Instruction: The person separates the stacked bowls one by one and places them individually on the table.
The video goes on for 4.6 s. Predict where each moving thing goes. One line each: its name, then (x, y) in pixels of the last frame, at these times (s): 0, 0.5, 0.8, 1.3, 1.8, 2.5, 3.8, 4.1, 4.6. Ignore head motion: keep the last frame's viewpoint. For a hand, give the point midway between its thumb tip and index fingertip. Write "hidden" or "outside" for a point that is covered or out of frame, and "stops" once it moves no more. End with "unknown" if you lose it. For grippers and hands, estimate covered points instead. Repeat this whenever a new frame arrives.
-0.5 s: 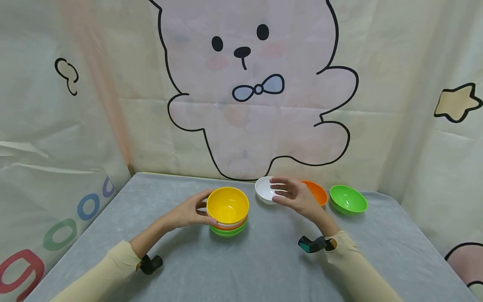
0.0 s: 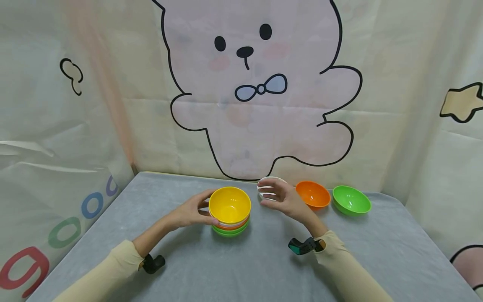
yellow plastic bowl: (230, 206) (230, 206) (230, 206) (230, 205) (230, 205) (235, 194) (279, 193) (287, 199) (305, 204)
right hand: (264, 194) (250, 198) (244, 201) (236, 204) (235, 204) (241, 195) (284, 192) (294, 197) (312, 204)

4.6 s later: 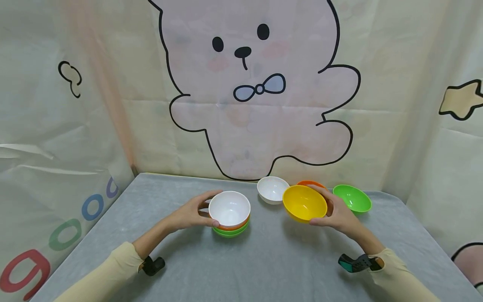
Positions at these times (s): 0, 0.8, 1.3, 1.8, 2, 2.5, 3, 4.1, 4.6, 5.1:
yellow plastic bowl: (305, 204) (337, 204) (364, 206) (382, 207) (391, 206) (401, 206) (398, 205) (393, 209) stops
right hand: (312, 204) (346, 204) (373, 205) (394, 206) (401, 206) (412, 207) (409, 206) (406, 210) (415, 206) (404, 196)

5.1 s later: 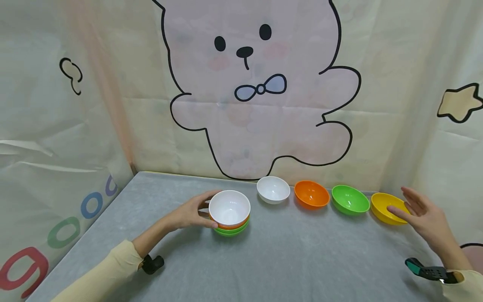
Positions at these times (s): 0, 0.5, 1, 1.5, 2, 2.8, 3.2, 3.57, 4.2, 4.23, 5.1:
white plastic bowl: (229, 208) (229, 208) (229, 208) (229, 208) (229, 208) (229, 208) (229, 208) (230, 208) (230, 207) (230, 207) (240, 195)
right hand: (402, 197) (372, 195) (328, 198) (301, 205) (281, 207) (257, 205) (247, 206) (238, 207) (237, 208) (237, 208) (248, 196)

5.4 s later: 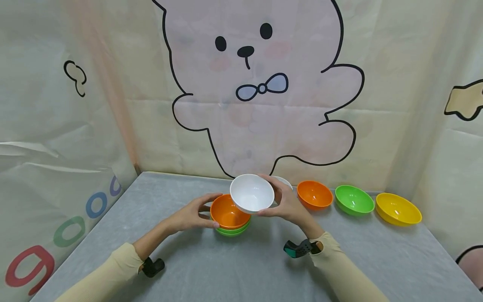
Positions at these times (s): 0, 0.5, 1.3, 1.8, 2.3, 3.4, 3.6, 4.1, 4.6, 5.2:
white plastic bowl: (252, 194) (273, 194) (291, 204) (302, 209) (325, 217) (404, 242) (415, 245) (419, 247) stops
right hand: (260, 194) (280, 196) (300, 204) (311, 210) (334, 218) (414, 240) (425, 242) (430, 246) (440, 232) (429, 213)

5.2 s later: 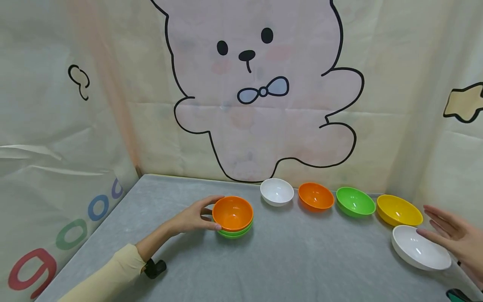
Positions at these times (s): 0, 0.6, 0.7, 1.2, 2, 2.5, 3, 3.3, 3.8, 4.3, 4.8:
right hand: (430, 214) (380, 206) (372, 205) (337, 199) (293, 197) (270, 203) (258, 207) (252, 210) (242, 213) stops

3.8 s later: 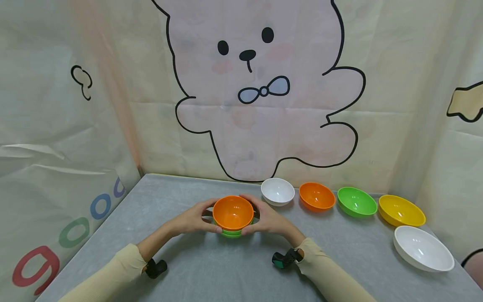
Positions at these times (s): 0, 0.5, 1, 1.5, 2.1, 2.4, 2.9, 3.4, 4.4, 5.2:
orange plastic bowl: (233, 213) (233, 213) (233, 213) (233, 212) (239, 202) (251, 197) (264, 201) (283, 207) (322, 224) (352, 231)
right hand: (242, 212) (240, 212) (241, 212) (241, 210) (247, 201) (258, 197) (272, 200) (292, 207) (332, 223) (361, 232)

